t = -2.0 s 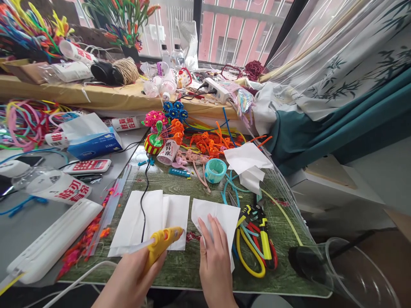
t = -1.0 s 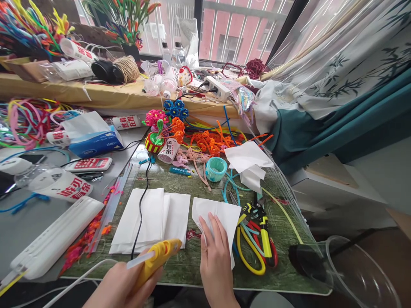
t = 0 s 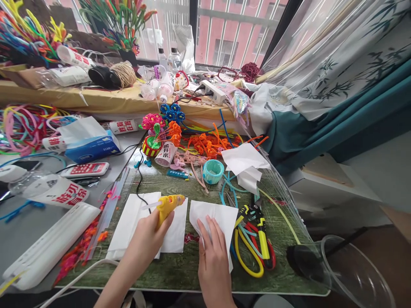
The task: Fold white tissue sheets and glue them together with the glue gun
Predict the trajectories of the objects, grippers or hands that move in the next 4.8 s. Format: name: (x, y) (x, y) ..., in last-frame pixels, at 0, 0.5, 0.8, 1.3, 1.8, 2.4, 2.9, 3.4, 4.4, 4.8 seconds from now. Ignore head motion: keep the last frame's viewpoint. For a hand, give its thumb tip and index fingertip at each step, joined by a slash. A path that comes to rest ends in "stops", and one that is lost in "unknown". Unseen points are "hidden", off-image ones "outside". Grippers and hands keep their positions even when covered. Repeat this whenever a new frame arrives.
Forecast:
yellow hot glue gun: (168, 205) (169, 206) (168, 207) (168, 211) (165, 218) (155, 218) (157, 221) stops
white tissue sheet: (215, 226) (215, 226) (215, 226) (215, 226) (215, 226) (214, 225) (207, 225) (206, 224) (200, 225) (200, 226)
left hand: (171, 214)/(164, 227) (172, 214)/(165, 226) (172, 216)/(164, 229) (171, 220)/(163, 234) (169, 228)/(164, 236) (128, 238)/(143, 217) (137, 237)/(146, 219) (129, 241)/(145, 222) stops
right hand: (201, 240)/(196, 220) (202, 240)/(197, 221) (201, 240)/(197, 220) (202, 240)/(197, 221) (201, 241)/(197, 222) (204, 241)/(193, 219) (203, 249)/(182, 222) (201, 247)/(181, 221) (185, 244)/(180, 223) (185, 227)/(184, 205)

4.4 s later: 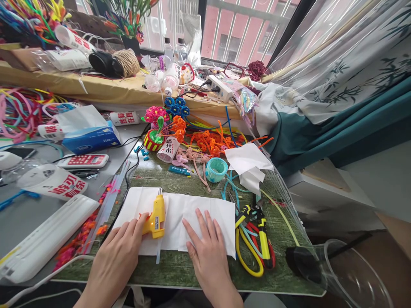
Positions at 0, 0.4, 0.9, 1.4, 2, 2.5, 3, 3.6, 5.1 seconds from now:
yellow hot glue gun: (157, 216) (158, 217) (159, 217) (147, 214) (91, 211) (83, 213) (123, 208) (150, 204) (151, 203)
stack of folded white tissues: (137, 210) (137, 210) (137, 210) (137, 210) (134, 220) (150, 215) (165, 231) (159, 227) (139, 234)
white tissue sheet: (207, 224) (209, 225) (197, 236) stops
left hand: (131, 235)/(145, 216) (130, 235)/(146, 216) (130, 234)/(146, 216) (129, 233)/(135, 216) (70, 236)/(74, 213) (61, 239)/(66, 213) (112, 234)/(111, 211) (144, 218)/(142, 208) (146, 218)/(144, 207)
right hand: (186, 241)/(182, 220) (187, 224)/(186, 202) (181, 229)/(182, 205) (175, 243)/(181, 217) (124, 250)/(132, 235) (151, 246)/(146, 248) (187, 258)/(183, 240) (172, 242)/(168, 236) (118, 292)/(118, 300)

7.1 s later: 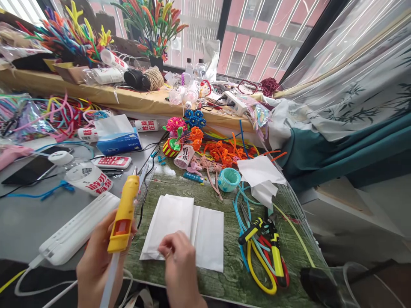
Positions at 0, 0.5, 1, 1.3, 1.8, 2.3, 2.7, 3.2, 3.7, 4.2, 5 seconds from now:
yellow hot glue gun: (125, 214) (148, 213) (169, 212) (187, 220) (181, 216) (188, 218) (176, 213) (171, 212) (160, 203) (159, 197) (165, 216)
stack of folded white tissues: (169, 222) (169, 222) (169, 222) (169, 222) (171, 206) (168, 205) (154, 211) stops
white tissue sheet: (207, 237) (207, 237) (207, 237) (207, 237) (208, 221) (207, 223) (197, 225) stops
white tissue sheet: (260, 170) (260, 170) (260, 170) (260, 170) (260, 170) (260, 170) (260, 170) (261, 167) (296, 170) (406, 182) (223, 226)

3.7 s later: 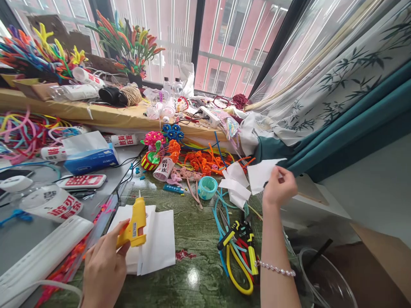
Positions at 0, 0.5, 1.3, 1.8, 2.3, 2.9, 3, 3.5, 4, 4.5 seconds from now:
yellow hot glue gun: (137, 222) (136, 216) (143, 236) (141, 221) (158, 225) (166, 221) (167, 220) (168, 223) (168, 228) (166, 234)
white tissue sheet: (262, 175) (311, 180) (202, 237) (204, 248) (204, 252) (207, 241) (207, 240) (206, 242) (207, 245) (247, 245)
left hand: (119, 243)/(126, 222) (124, 232)/(125, 218) (128, 247)/(135, 231) (138, 241)/(135, 221) (165, 230)/(162, 228) (171, 228)/(168, 236) (172, 229)/(169, 237) (171, 231)/(168, 240) (171, 235)/(170, 240) (171, 244)/(168, 251)
right hand: (278, 167)/(276, 168) (292, 196)/(286, 189) (187, 242)/(181, 242) (183, 264)/(171, 238) (183, 261)/(188, 235) (202, 239)/(196, 231) (199, 238)/(192, 229) (194, 244)/(189, 235) (198, 246)/(194, 242) (259, 250)/(259, 241)

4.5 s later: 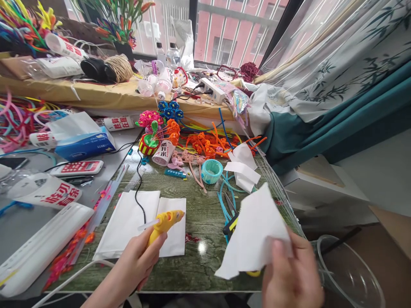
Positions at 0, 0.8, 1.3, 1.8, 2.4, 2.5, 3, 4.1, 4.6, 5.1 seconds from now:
yellow hot glue gun: (166, 222) (166, 218) (169, 210) (168, 211) (168, 217) (166, 219) (163, 230) hidden hidden (141, 250)
white tissue sheet: (255, 233) (220, 226) stops
left hand: (171, 232)/(169, 237) (173, 228)/(173, 230) (175, 220)/(171, 230) (175, 221)/(168, 232) (173, 226)/(168, 239) (172, 228)/(167, 242) (170, 241)/(163, 258) unknown
right hand: (271, 241)/(271, 230) (204, 237)/(197, 234) (203, 237)/(196, 235) (203, 237)/(197, 235) (203, 236)/(198, 236) (203, 236)/(198, 235) (204, 237)/(197, 236) (201, 239)/(185, 228) (200, 239)/(185, 228) (203, 237)/(187, 222)

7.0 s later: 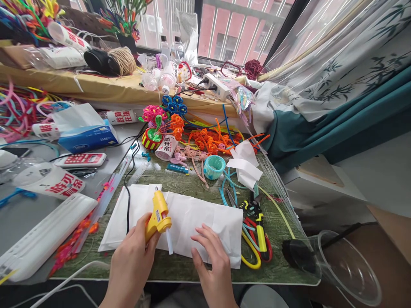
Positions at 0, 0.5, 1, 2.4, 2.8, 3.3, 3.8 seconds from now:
yellow hot glue gun: (159, 214) (158, 214) (159, 213) (167, 221) stops
left hand: (152, 227)/(150, 216) (151, 228)/(150, 216) (151, 228)/(150, 216) (139, 239)/(157, 216) (135, 242)/(156, 215) (138, 238)/(155, 215) (133, 244)/(155, 219)
right hand: (195, 250)/(191, 242) (195, 236)/(191, 216) (200, 233)/(192, 215) (201, 233)/(193, 212) (188, 219)/(188, 197) (189, 226)/(188, 203) (184, 241)/(182, 214)

